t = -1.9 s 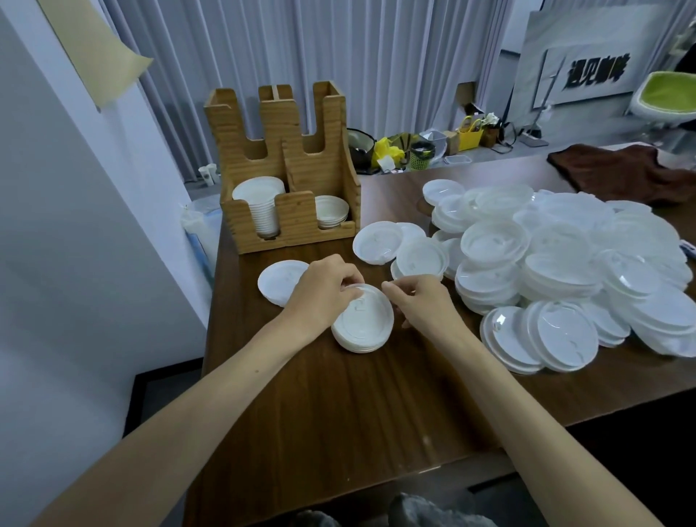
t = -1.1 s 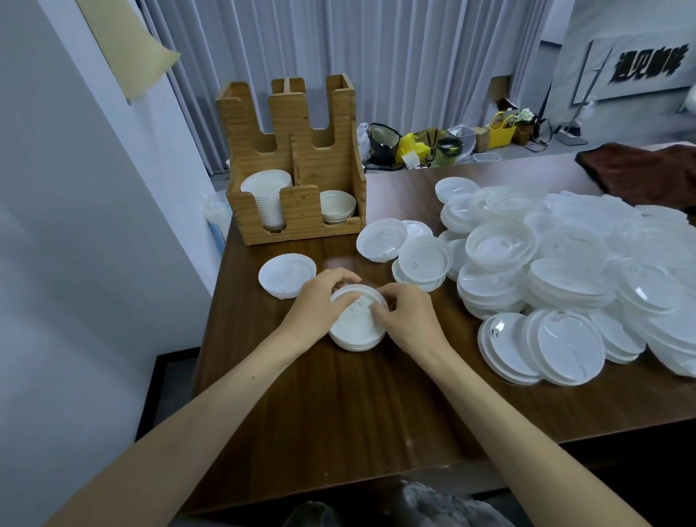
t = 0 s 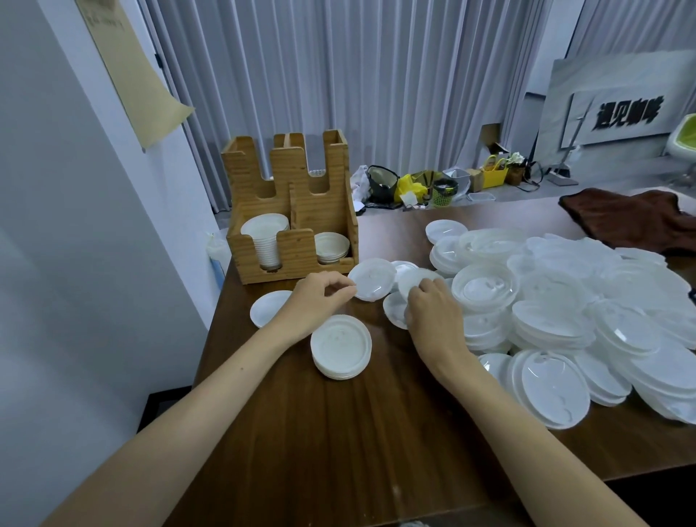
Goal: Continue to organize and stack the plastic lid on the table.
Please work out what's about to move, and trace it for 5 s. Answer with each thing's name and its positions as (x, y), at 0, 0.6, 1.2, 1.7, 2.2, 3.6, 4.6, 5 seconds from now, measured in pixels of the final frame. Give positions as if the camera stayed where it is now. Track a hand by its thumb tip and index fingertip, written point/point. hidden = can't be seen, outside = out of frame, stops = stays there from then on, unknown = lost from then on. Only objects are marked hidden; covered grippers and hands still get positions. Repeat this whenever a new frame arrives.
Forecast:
stack of white plastic lids: (340, 348) (340, 348) (343, 352) (342, 348) (333, 317) (328, 185) (334, 227) (334, 230)
translucent white plastic lid: (420, 286) (342, 318) (343, 339) (342, 341) hidden hidden hidden hidden
left hand: (355, 285)/(360, 284) (343, 292)/(353, 287) (342, 312)/(334, 313) (343, 324)/(342, 320) (335, 290)/(335, 287) (329, 216)/(325, 197) (326, 251)/(331, 240) (325, 258)/(328, 247)
right hand: (424, 324)/(420, 317) (364, 280)/(363, 267) (353, 314)/(356, 327) (359, 331)/(360, 329) (339, 302)/(345, 306) (345, 184)/(333, 193) (341, 267)/(339, 270) (340, 268)/(339, 270)

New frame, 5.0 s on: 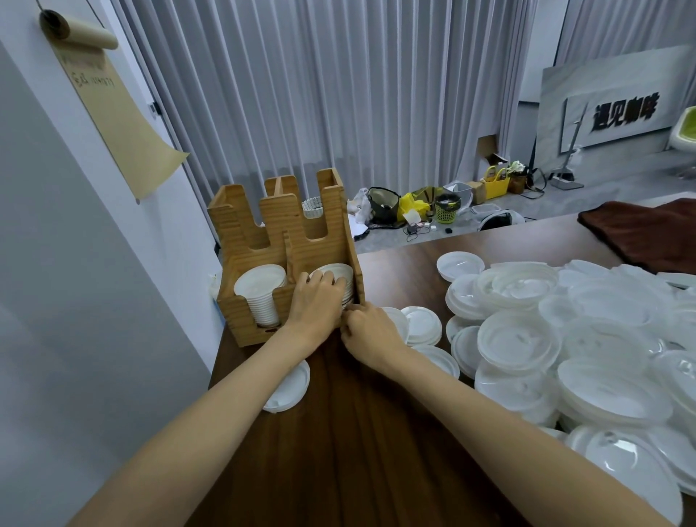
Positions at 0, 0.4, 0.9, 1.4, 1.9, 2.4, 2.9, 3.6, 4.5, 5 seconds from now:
small white plastic lid: (435, 364) (435, 364) (435, 364) (425, 372) (381, 423) (366, 429) stops
small white plastic lid: (519, 340) (519, 340) (519, 340) (519, 340) (519, 340) (522, 342) (433, 358) (337, 354) (346, 399) (334, 395)
white plastic sip lid: hidden hidden hidden hidden hidden hidden (446, 371) (419, 354) (443, 405) (443, 405)
left hand: (329, 311)/(331, 298) (337, 291)/(345, 274) (336, 297)/(345, 268) (367, 385)/(373, 366) (364, 400)/(380, 386) (486, 371)/(498, 368) (424, 391)/(421, 392) (322, 365)/(329, 367) (311, 423)/(324, 411) (319, 448)/(331, 430)
right hand: (346, 323)/(345, 324) (345, 324)/(346, 325) (374, 318)/(372, 314) (395, 400)/(414, 355) (403, 434)/(393, 411) (530, 399)/(516, 385) (459, 323)/(419, 328) (398, 348)/(415, 315) (351, 445)/(369, 343) (344, 452)/(360, 348)

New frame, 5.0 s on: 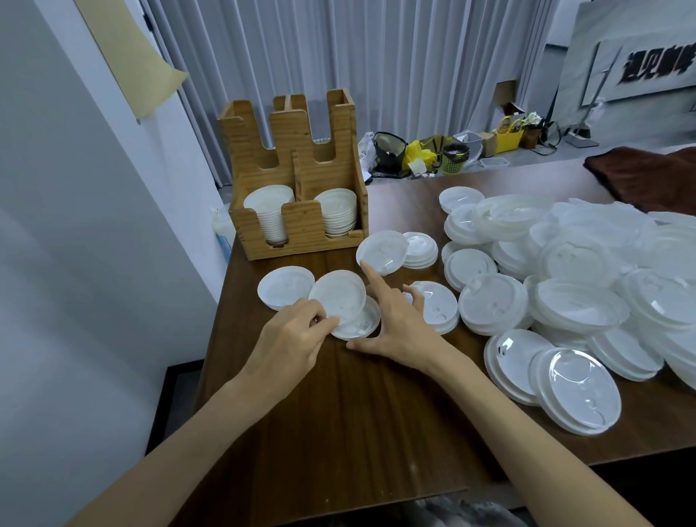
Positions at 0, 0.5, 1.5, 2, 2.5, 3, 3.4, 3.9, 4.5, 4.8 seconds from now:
small white plastic lid: (337, 297) (349, 312) (353, 312) hidden hidden hidden hidden hidden hidden hidden
white plastic sip lid: (433, 305) (433, 305) (423, 305) (355, 275) (267, 262) (277, 277) (279, 280) (281, 283) (296, 291) (299, 294)
translucent round plastic lid: (382, 252) (382, 252) (382, 252) (382, 252) (382, 252) (382, 252) (382, 252) (382, 252) (369, 250) (310, 251)
left hand: (323, 337)/(334, 323) (333, 345)/(346, 338) (362, 328)/(366, 319) (314, 264)/(333, 265) (262, 276)/(266, 269) (270, 295)/(278, 285) (270, 298)/(281, 289) (276, 310)/(284, 296) (295, 277)/(302, 262) (314, 279)/(310, 260)
right hand: (344, 339)/(363, 256) (343, 339)/(363, 258) (394, 317)/(411, 268) (336, 301)/(356, 226) (308, 303)/(319, 234) (277, 313)/(289, 233) (276, 313)/(282, 237) (276, 304)/(287, 241) (379, 266)/(375, 260) (316, 269)/(314, 262)

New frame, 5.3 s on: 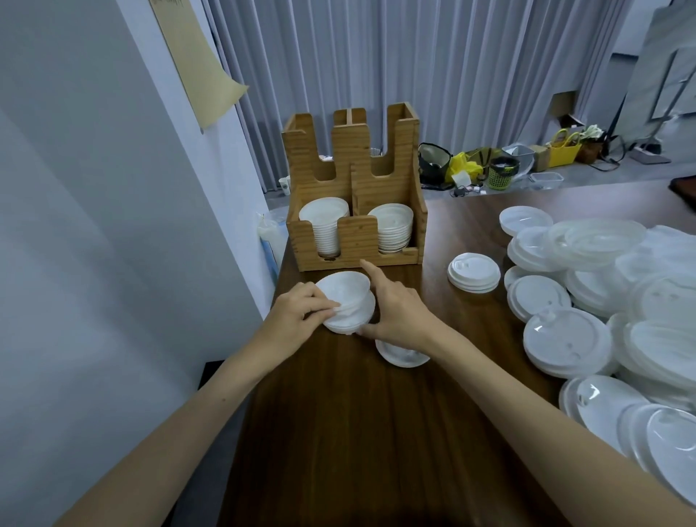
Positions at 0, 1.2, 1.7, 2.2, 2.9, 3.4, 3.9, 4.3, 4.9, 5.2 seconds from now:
translucent round plastic lid: (344, 293) (346, 303) (362, 306) (357, 300) (356, 306) stops
short stack of small white lids: (474, 273) (474, 273) (459, 289) (465, 272) (490, 328) (550, 357) stops
small white plastic lid: hidden hidden hidden hidden (426, 300) (407, 309) (416, 314) (412, 311) (410, 336) (410, 337)
left hand: (331, 309)/(338, 299) (350, 321)/(357, 320) (365, 306)/(370, 303) (375, 307)/(375, 284) (407, 328)/(415, 316) (407, 333)/(409, 323) (388, 341)/(400, 330) (406, 344)/(412, 331) (401, 366)/(409, 355) (415, 369)/(416, 356)
right hand: (356, 330)/(362, 259) (345, 324)/(365, 249) (447, 275)/(456, 254) (437, 273)/(467, 242) (490, 287)/(479, 287) (471, 302)/(469, 288) (442, 293)/(427, 290) (439, 294)/(423, 295) (442, 314)/(435, 330) (443, 327)/(436, 340)

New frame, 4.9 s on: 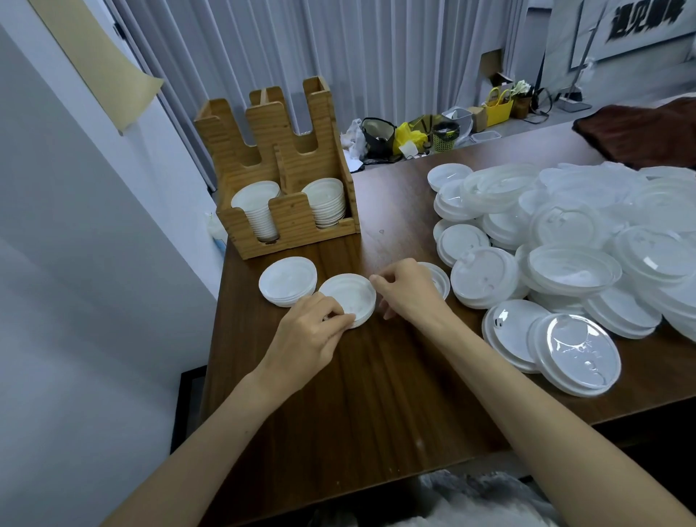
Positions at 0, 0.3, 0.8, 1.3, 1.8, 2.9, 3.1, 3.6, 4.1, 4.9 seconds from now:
small white plastic lid: (348, 305) (347, 304) (348, 302) (348, 308) (348, 308) (346, 304) (345, 303) (346, 303) (347, 303) (342, 248)
short stack of small white lids: (430, 283) (430, 283) (410, 291) (370, 259) (335, 278) (341, 296) (340, 296) (340, 300) hidden hidden
left hand: (344, 328)/(350, 316) (355, 328)/(356, 316) (358, 317)/(361, 302) (347, 268)/(353, 250) (337, 259)/(328, 228) (353, 320)/(356, 310) (355, 324)/(357, 310) (349, 327)/(359, 312) (353, 331)/(350, 300) (325, 250)/(317, 227)
right hand: (375, 274)/(372, 289) (378, 286)/(375, 299) (393, 274)/(409, 233) (352, 275)/(383, 200) (361, 264)/(351, 254) (371, 280)/(367, 283) (372, 282)/(366, 282) (371, 282)/(366, 285) (366, 282)/(365, 286) (353, 252)/(358, 235)

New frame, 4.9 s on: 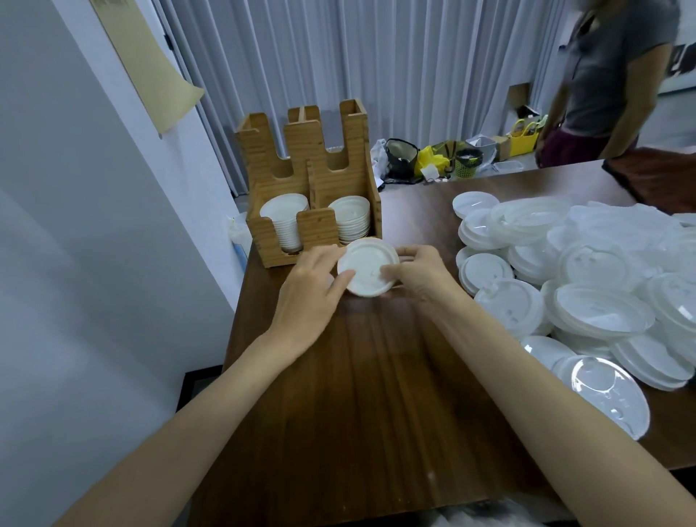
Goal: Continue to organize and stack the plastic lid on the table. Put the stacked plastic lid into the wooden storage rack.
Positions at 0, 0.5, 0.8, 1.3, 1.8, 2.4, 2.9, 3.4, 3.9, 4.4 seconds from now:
small white plastic lid: (368, 267) (345, 224) (357, 175) (345, 178) (350, 196) stops
few translucent plastic lids: hidden hidden hidden (530, 213) (530, 213) (530, 213) (508, 219) (516, 218) (465, 237) (390, 275)
left hand: (351, 267)/(344, 244) (351, 209)/(352, 195) (356, 195)/(354, 171) (334, 196)/(339, 190) (343, 200)/(343, 203) (351, 207)/(344, 212) (498, 236)/(504, 203) (485, 250)/(503, 242) (449, 267)/(457, 265) (376, 303)/(378, 304)
right hand: (378, 272)/(384, 255) (349, 212)/(347, 205) (357, 187)/(356, 169) (369, 173)/(371, 168) (364, 222)/(360, 222) (363, 221)/(360, 213) (512, 208)/(514, 197) (539, 221)/(535, 213) (475, 236)/(463, 234) (440, 271)/(430, 252)

